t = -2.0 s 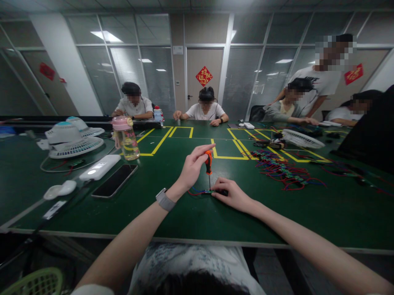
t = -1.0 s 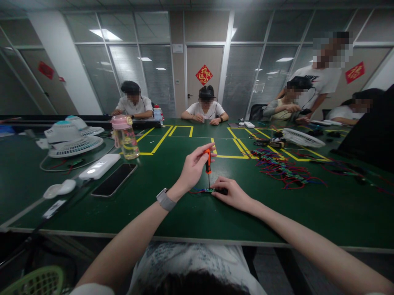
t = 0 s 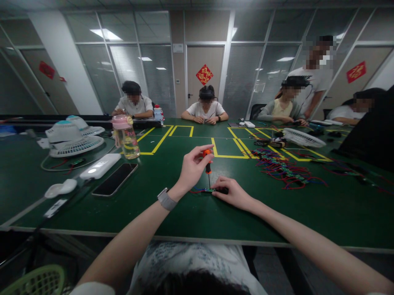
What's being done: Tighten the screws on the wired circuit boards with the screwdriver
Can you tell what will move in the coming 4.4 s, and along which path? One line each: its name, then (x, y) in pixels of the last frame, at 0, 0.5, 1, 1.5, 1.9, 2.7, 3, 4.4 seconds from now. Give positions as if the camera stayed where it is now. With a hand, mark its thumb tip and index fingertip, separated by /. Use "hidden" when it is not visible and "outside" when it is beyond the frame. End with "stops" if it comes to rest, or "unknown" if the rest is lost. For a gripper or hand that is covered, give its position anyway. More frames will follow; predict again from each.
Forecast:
orange and black screwdriver: (208, 166) (208, 167) (209, 168) (209, 166) (208, 168) (208, 168) (209, 165) (203, 180)
left hand: (213, 155)/(215, 147) (214, 155)/(216, 147) (211, 154)/(216, 148) (210, 153)/(216, 146) (209, 153)/(214, 146) (215, 158)/(215, 148) (212, 155)/(214, 144) (212, 191)/(212, 181)

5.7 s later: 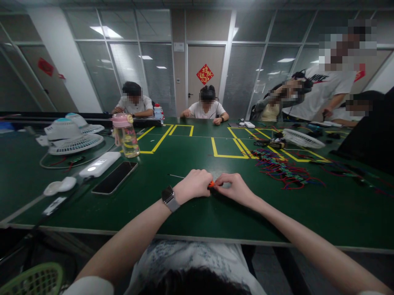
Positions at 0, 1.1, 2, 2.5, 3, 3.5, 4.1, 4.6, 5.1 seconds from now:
orange and black screwdriver: (202, 183) (193, 156) (195, 158) stops
small circuit board with red and blue wires: (214, 188) (232, 199) (291, 204) (327, 208) (328, 205) (326, 206) (324, 207) (306, 184) (296, 179)
left hand: (208, 190)/(207, 186) (207, 152)/(206, 154) (209, 155)/(207, 156) stops
right hand: (217, 186)/(214, 190) (238, 198)/(238, 201) unknown

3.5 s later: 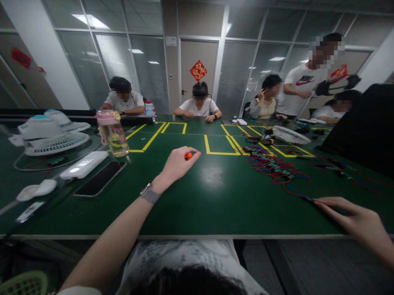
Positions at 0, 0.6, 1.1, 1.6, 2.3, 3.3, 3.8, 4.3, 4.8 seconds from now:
orange and black screwdriver: (187, 157) (187, 157) (187, 157) (188, 158) (188, 158) (188, 161) (188, 162) (183, 150) (194, 160)
small circuit board with red and blue wires: (310, 199) (308, 199) (293, 178) (284, 174) (279, 172) hidden hidden hidden hidden
small circuit board with red and blue wires: hidden hidden hidden hidden hidden (241, 149) (224, 149) (200, 163) (201, 185)
right hand: (320, 207)/(316, 203) (314, 207)/(308, 201) (297, 193)/(292, 180) (288, 189)/(285, 177) (295, 159)/(289, 159) (237, 146)/(240, 143) (222, 143)/(226, 145) (205, 164)/(201, 164) (206, 189)/(202, 186)

